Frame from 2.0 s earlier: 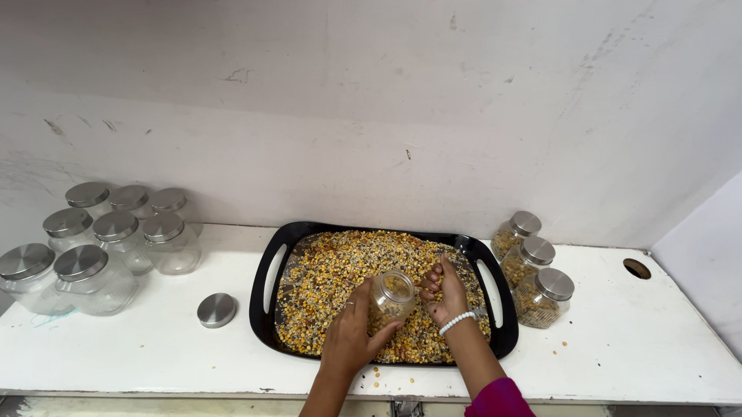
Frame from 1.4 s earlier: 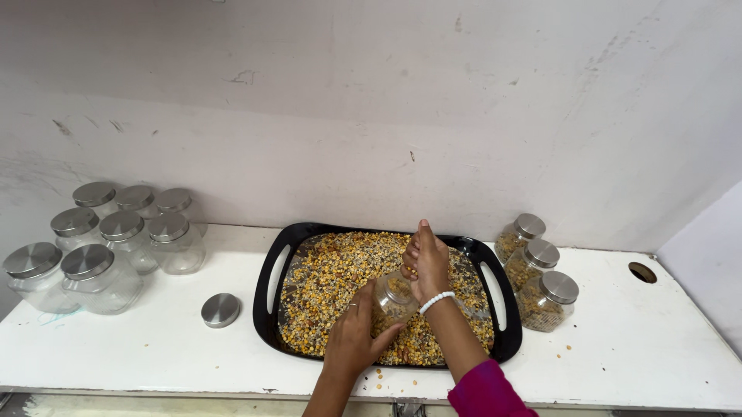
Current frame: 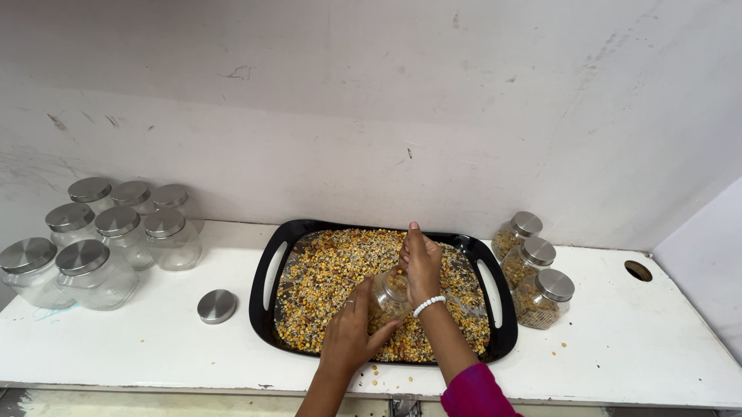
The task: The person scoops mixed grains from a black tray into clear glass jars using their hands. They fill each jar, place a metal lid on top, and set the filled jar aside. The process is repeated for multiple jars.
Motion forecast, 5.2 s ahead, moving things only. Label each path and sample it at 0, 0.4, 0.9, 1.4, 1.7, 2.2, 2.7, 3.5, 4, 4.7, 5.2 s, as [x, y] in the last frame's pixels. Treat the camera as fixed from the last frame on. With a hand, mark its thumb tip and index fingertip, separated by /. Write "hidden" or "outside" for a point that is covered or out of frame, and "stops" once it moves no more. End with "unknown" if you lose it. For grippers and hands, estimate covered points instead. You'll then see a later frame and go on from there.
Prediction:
clear glass jar: [390, 298] [389, 298] [389, 297] [389, 298] [390, 298] [389, 299] [388, 300] [380, 293] stops
left hand: [400, 321]/[367, 275] [400, 322]/[368, 276] [400, 322]/[368, 277] [402, 322]/[368, 277] [401, 321]/[368, 277] [400, 323]/[368, 277] [399, 322]/[366, 278] [391, 313]/[352, 274] stops
right hand: [413, 223]/[408, 251] [414, 223]/[407, 252] [412, 225]/[410, 254] [410, 226]/[410, 256] [410, 227]/[411, 256] [408, 230]/[406, 257] [407, 233]/[406, 262] [442, 241]/[433, 259] [390, 266]/[394, 242] [396, 249]/[405, 267] [435, 250]/[424, 256]

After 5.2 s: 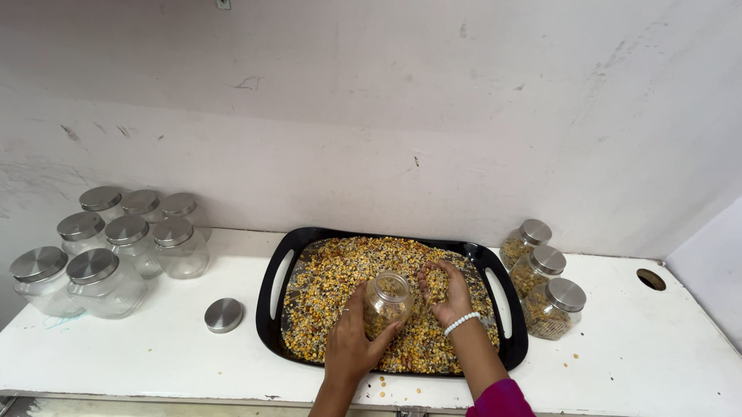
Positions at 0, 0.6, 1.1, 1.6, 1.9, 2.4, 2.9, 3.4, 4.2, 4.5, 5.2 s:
left hand: [398, 325]/[358, 284] [401, 328]/[362, 286] [402, 329]/[366, 286] [402, 328]/[366, 286] [402, 327]/[365, 285] [404, 328]/[366, 285] [405, 328]/[367, 286] [405, 329]/[367, 285] [399, 326]/[364, 286] [386, 317]/[345, 283] [397, 325]/[357, 283]
right hand: [442, 260]/[432, 267] [444, 233]/[440, 260] [418, 227]/[413, 258] [412, 229]/[406, 262] [410, 231]/[404, 262] [411, 232]/[405, 263] [412, 232]/[404, 262] [410, 234]/[401, 260] [439, 238]/[438, 265] [430, 266]/[422, 284] [406, 303]/[409, 294]

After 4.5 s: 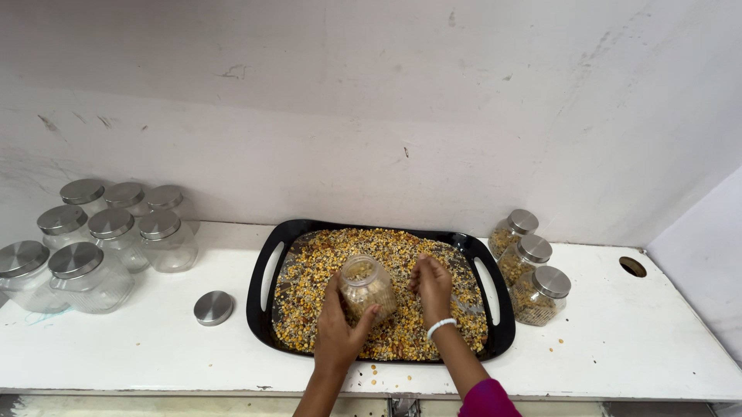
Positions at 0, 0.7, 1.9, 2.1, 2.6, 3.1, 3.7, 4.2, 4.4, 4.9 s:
clear glass jar: [366, 290] [374, 293] [383, 297] stops
left hand: [377, 306]/[335, 274] [388, 313]/[348, 274] [392, 318]/[358, 277] stops
right hand: [420, 255]/[413, 273] [397, 292]/[400, 283] [430, 229]/[424, 249] [421, 219]/[415, 242] [408, 223]/[405, 250] [402, 224]/[400, 253] [403, 226]/[397, 254] [398, 229]/[394, 254] [396, 232]/[393, 254] [405, 237]/[406, 255]

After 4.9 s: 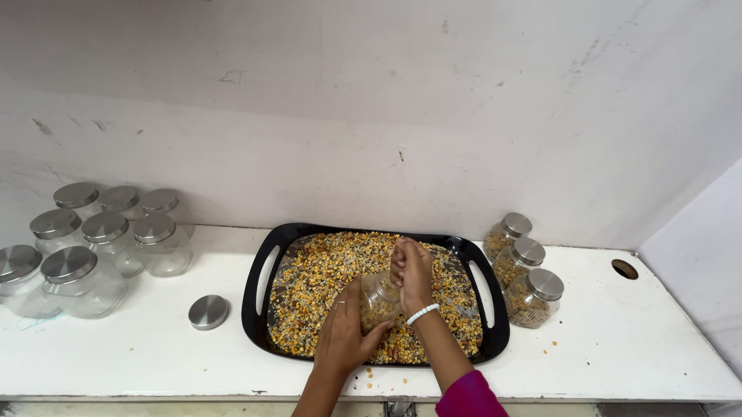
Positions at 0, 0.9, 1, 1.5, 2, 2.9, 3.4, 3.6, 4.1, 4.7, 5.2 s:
clear glass jar: [380, 301] [366, 296] [366, 296] [383, 303] stops
left hand: [391, 322]/[355, 276] [383, 314]/[335, 275] [383, 314]/[336, 275] [395, 328]/[357, 279] stops
right hand: [402, 241]/[402, 259] [385, 308]/[388, 285] [385, 309]/[391, 286] [427, 254]/[422, 275] [433, 247]/[424, 261] [406, 225]/[402, 257] [401, 225]/[398, 258] [401, 226]/[397, 259] [398, 228]/[394, 260] [397, 229]/[392, 260] [396, 234]/[394, 262]

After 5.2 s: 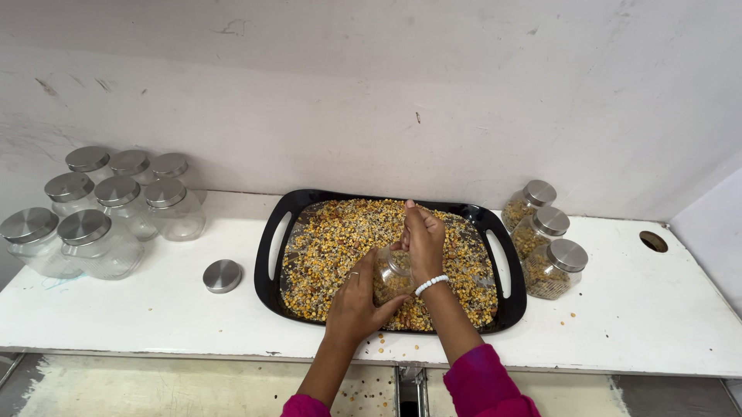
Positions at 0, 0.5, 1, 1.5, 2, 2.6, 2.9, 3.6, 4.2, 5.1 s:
clear glass jar: [393, 276] [393, 275] [360, 254] [373, 257] [373, 259] [377, 258] [379, 258] [377, 260] [390, 268] [388, 272]
round metal lid: [223, 276] [223, 276] [223, 276] [223, 276] [223, 276] [223, 276] [223, 276] [221, 275] [401, 248] [394, 256]
left hand: [409, 299]/[372, 248] [407, 299]/[369, 250] [376, 269]/[328, 240] [394, 276]/[344, 239] [395, 274]/[347, 238] [389, 277]/[350, 241] [397, 276]/[349, 241] [394, 277]/[348, 238] [405, 291]/[362, 246] [404, 294]/[364, 247]
right hand: [410, 201]/[407, 230] [419, 202]/[416, 232] [412, 225]/[408, 225] [415, 218]/[417, 218] [380, 194]/[409, 183] [328, 204]/[344, 179] [239, 282]/[238, 252] [216, 300]/[211, 263] [395, 271]/[388, 229] [369, 244]/[409, 265]

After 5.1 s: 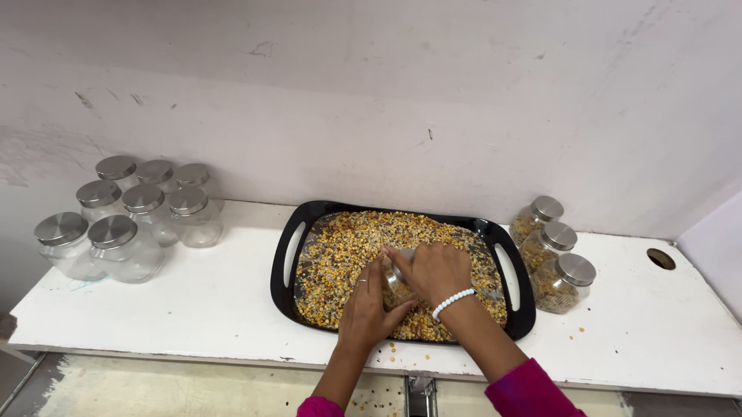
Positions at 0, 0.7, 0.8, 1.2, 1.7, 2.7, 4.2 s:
clear glass jar: [401, 280] [402, 279] [401, 279] [402, 281] [419, 275] [564, 321] [564, 321]
round metal lid: [408, 264] [409, 264] [410, 263] [408, 261] [438, 260] [583, 307] [583, 307]
left hand: [417, 302]/[378, 255] [416, 303]/[379, 256] [416, 302]/[378, 255] [413, 302]/[379, 256] [420, 311]/[382, 255] [429, 345]/[414, 275] [243, 219]/[208, 194]
right hand: [384, 252]/[422, 274] [397, 260]/[428, 272] [396, 268]/[410, 245] [392, 274]/[406, 246] [417, 268]/[439, 240] [557, 303]/[603, 294] [404, 278]/[416, 259]

